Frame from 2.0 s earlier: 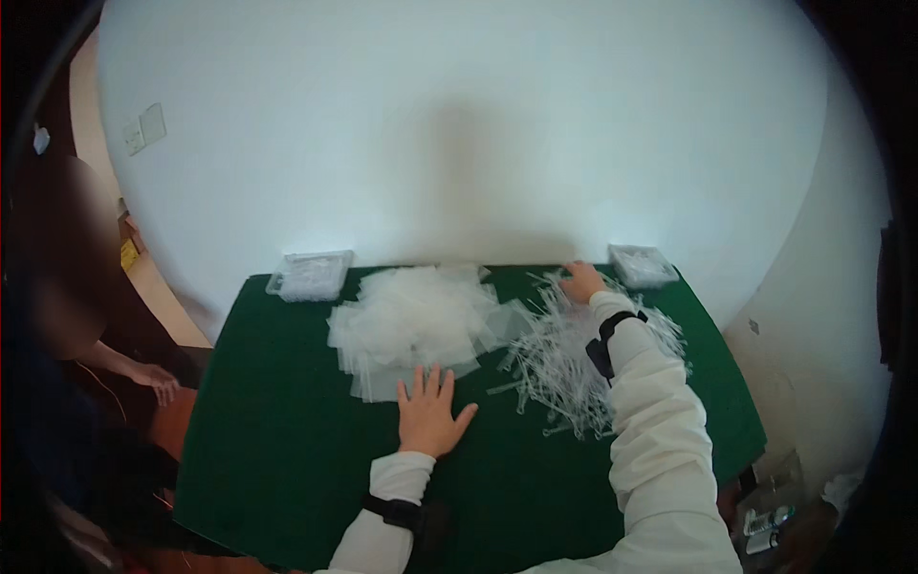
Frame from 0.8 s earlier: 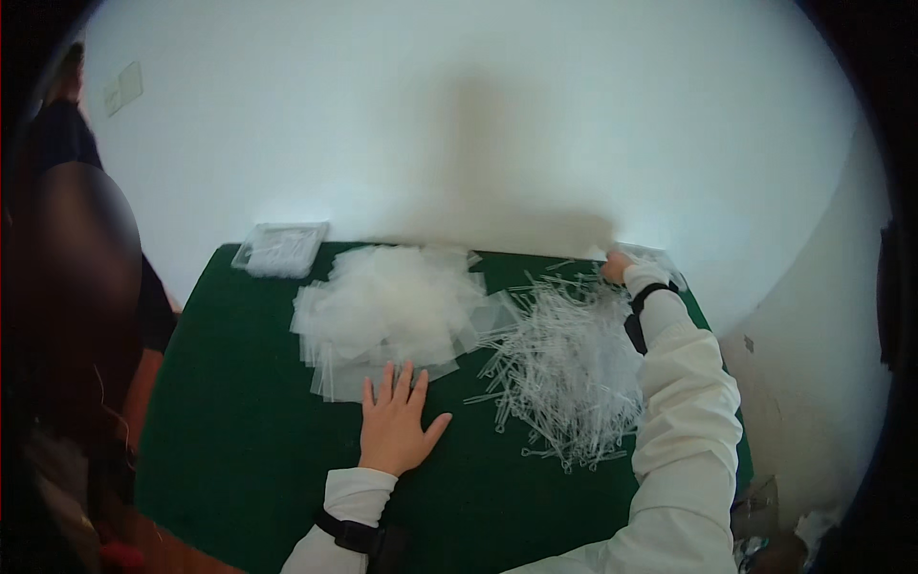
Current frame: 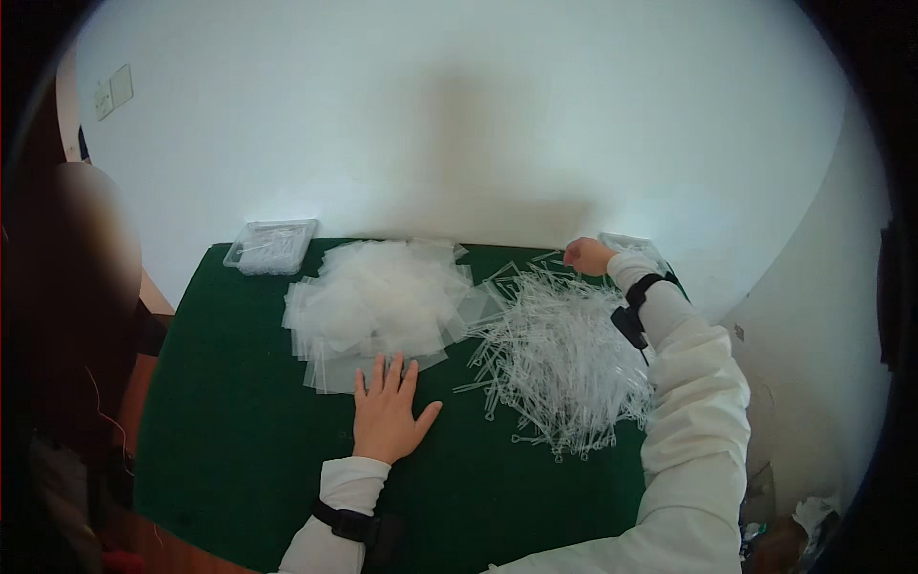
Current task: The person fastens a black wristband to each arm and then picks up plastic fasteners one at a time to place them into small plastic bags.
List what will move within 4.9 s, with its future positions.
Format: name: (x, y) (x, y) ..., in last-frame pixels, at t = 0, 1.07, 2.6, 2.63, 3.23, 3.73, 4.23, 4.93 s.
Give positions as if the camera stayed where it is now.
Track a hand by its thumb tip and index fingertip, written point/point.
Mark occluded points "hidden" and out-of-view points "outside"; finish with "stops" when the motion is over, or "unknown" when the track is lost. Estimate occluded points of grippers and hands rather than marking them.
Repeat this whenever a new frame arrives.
right hand: (577, 271)/(565, 266) (585, 289)/(578, 288) (609, 325)/(592, 317) (610, 328)/(594, 319) (669, 405)/(680, 358) (619, 410)/(645, 371) (592, 446)/(633, 395) (586, 407)/(591, 393)

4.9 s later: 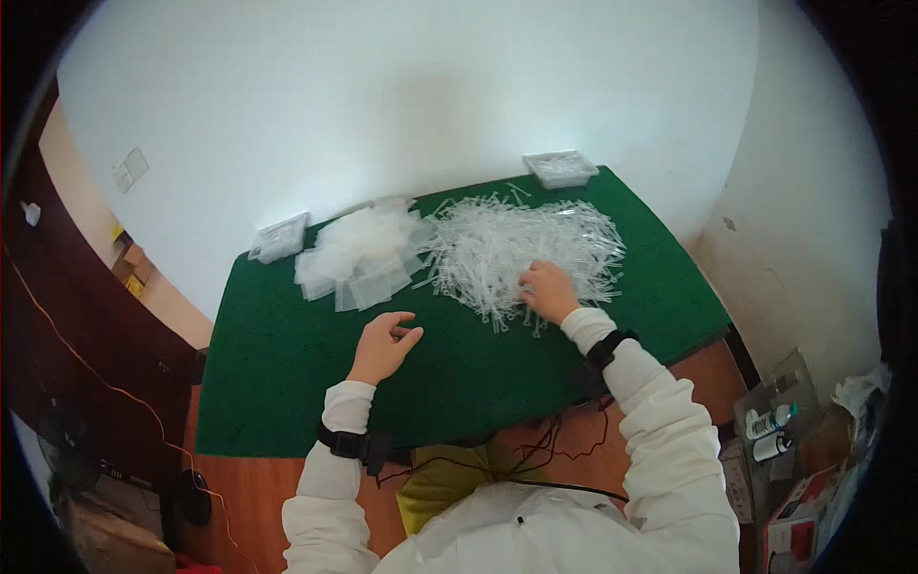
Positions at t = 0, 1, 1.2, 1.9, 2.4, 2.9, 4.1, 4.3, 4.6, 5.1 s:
small bunch of clear plastic fasteners: hidden hidden (445, 285) (414, 294) (403, 317) (345, 292) (378, 299) (386, 299) (392, 303) (374, 297)
clear plastic fastener: hidden hidden hidden hidden hidden hidden (461, 299) (462, 298) (464, 284) (438, 312)
left hand: (417, 333)/(410, 318) (385, 305)/(391, 302) (406, 296)/(412, 290) (409, 299)/(420, 287) (389, 288)/(409, 293) (333, 287)/(347, 290) (373, 294)/(386, 293) (383, 296)/(396, 295) (389, 296)/(401, 296) (371, 293)/(386, 292)
right hand: (521, 298)/(522, 285) (506, 259)/(505, 260) (460, 279)/(454, 279) (429, 284)/(428, 285) (409, 331)/(410, 337) (412, 329)/(414, 335) (461, 298)/(462, 294) (453, 295)/(453, 290) (453, 284)/(457, 281) (450, 303)/(456, 302)

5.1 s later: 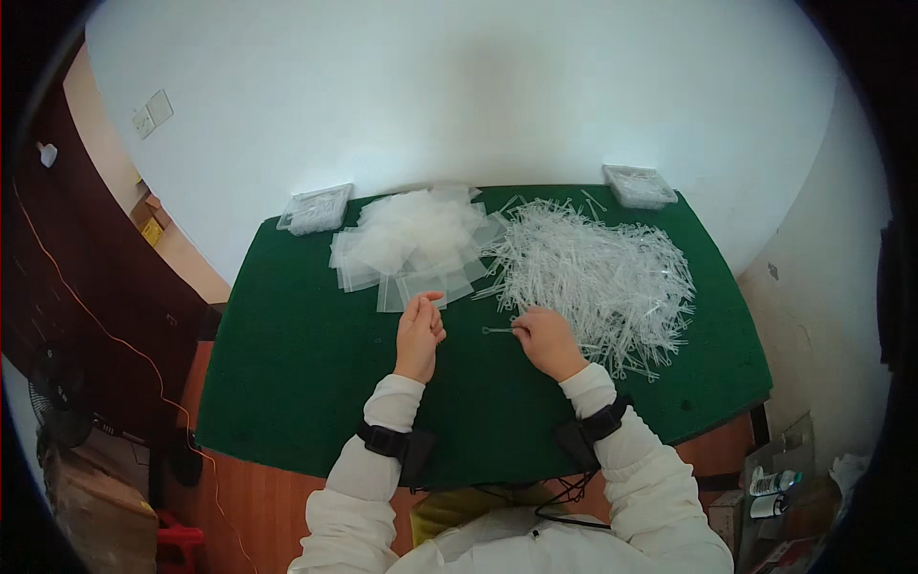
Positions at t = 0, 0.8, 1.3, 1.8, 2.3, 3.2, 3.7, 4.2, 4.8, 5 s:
small bunch of clear plastic fasteners: (429, 301) (464, 311) (464, 315) (456, 311) (394, 300) (399, 298) (435, 300) (455, 308) (466, 314) (469, 314)
clear plastic fastener: (501, 330) (475, 325) (472, 330) hidden hidden hidden hidden hidden hidden hidden
clear plastic fastener: hidden hidden hidden hidden hidden (531, 309) (496, 308) (470, 322) hidden hidden
left hand: (427, 296)/(443, 297) (459, 308)/(484, 308) (467, 315)/(491, 316) (460, 312)/(477, 325) (394, 295)/(409, 303) (398, 296)/(415, 300) (437, 302)/(453, 306) (455, 311)/(477, 312) (467, 317)/(491, 322) (467, 317)/(491, 326)
right hand: (516, 322)/(523, 321) (484, 335)/(479, 347) unknown

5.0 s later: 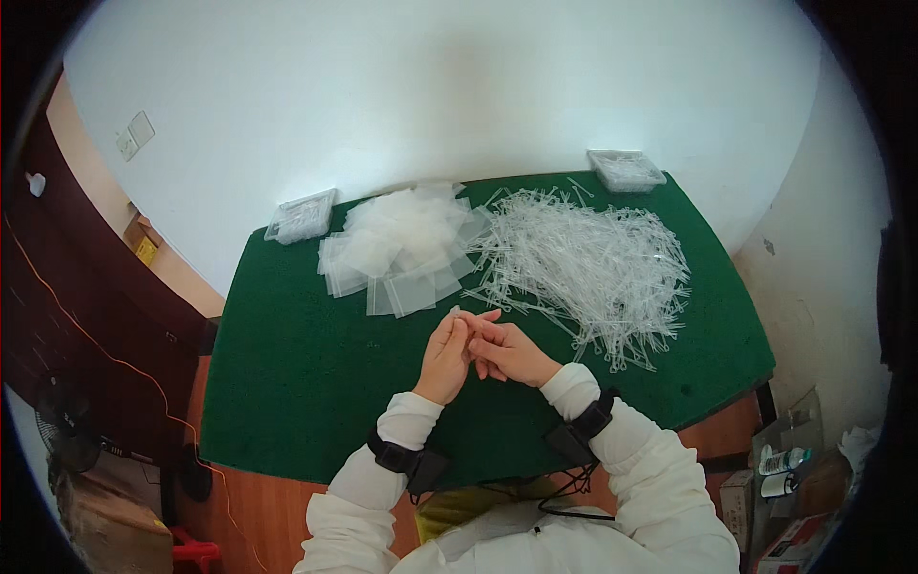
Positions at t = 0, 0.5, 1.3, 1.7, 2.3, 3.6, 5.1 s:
small bunch of clear plastic fasteners: (458, 313) (376, 301) (410, 305) (419, 305) (439, 306) (434, 307) hidden
clear plastic fastener: hidden hidden (489, 306) (484, 313) (459, 328) (453, 332) hidden
left hand: (456, 316)/(481, 323) (378, 301)/(396, 305) (411, 304)/(427, 308) (419, 304)/(434, 312) (439, 307)/(461, 310) (431, 307)/(448, 316) (458, 347)/(457, 364)
right hand: (471, 341)/(454, 332) (513, 305)/(516, 300) (511, 309)/(519, 306) (503, 319)/(513, 315) (473, 336)/(473, 346) (473, 332)/(470, 341) unknown

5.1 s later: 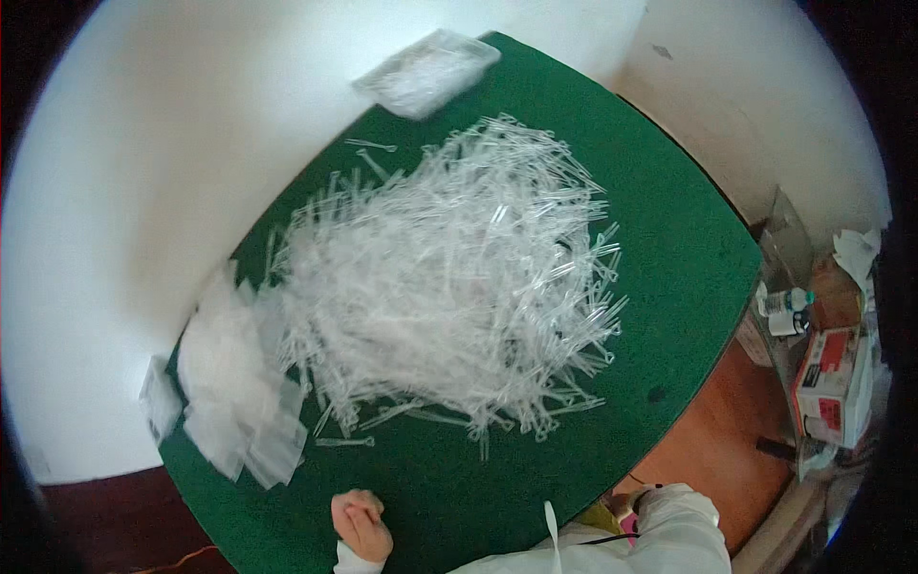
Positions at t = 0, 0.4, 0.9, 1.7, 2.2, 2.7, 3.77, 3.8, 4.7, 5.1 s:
small bunch of clear plastic fasteners: hidden hidden hidden (314, 498) (313, 483) (310, 488) (302, 518) (303, 516) (271, 470) (267, 474)
clear plastic fastener: hidden hidden hidden hidden hidden hidden hidden hidden (345, 457) (304, 478)
left hand: (349, 504)/(365, 507) (348, 505)/(360, 511) (329, 514)/(338, 509) (316, 502)/(333, 502) (319, 488)/(335, 486) (312, 490)/(329, 489) (303, 519)/(320, 518) (302, 519)/(319, 517) (266, 472)/(286, 469) (266, 476)/(281, 471)

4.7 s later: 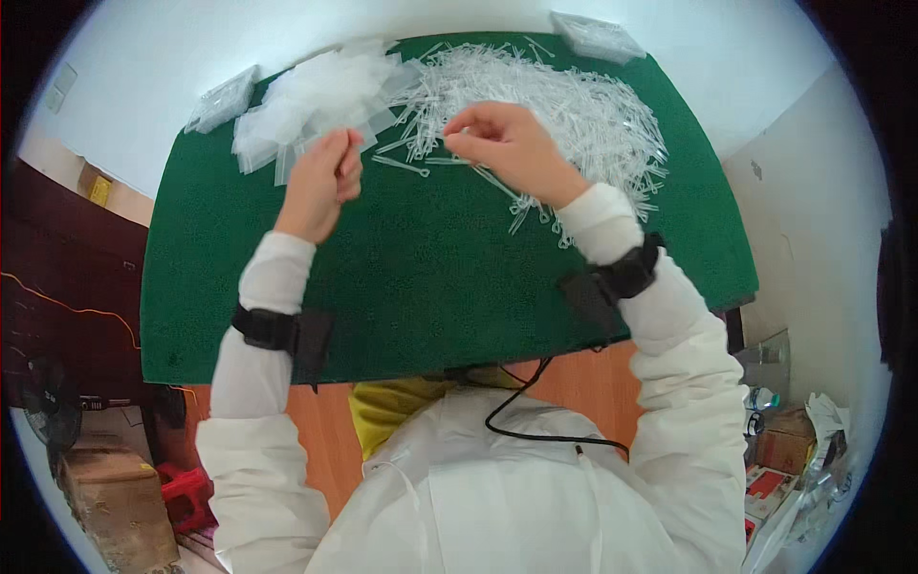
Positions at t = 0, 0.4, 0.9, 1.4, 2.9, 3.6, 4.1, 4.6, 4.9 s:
small bunch of clear plastic fasteners: (344, 132) (310, 159) (319, 171) (350, 158) (352, 161) (346, 166) (330, 166) (325, 167) (308, 174)
clear plastic fastener: (442, 138) (377, 145) (376, 165) hidden hidden hidden hidden hidden hidden
clear plastic fastener: (400, 165) (400, 165) (400, 165) (400, 165) (400, 165) (400, 165) (402, 168) (399, 181) (380, 179)
left hand: (338, 130)/(355, 142) (306, 161)/(324, 166) (316, 170)/(337, 175) (348, 164)/(368, 170) (354, 166)/(374, 163) (350, 168)/(373, 169) (322, 167)/(340, 166) (328, 166)/(344, 166) (314, 168)/(333, 167)
right hand: (454, 143)/(451, 138) (382, 147)/(382, 147) (379, 171)/(379, 176) (363, 202)/(357, 203) (365, 203)/(359, 206) (363, 207)/(360, 206) (431, 167)/(439, 165) (425, 181)/(431, 172) (418, 177)/(419, 167)

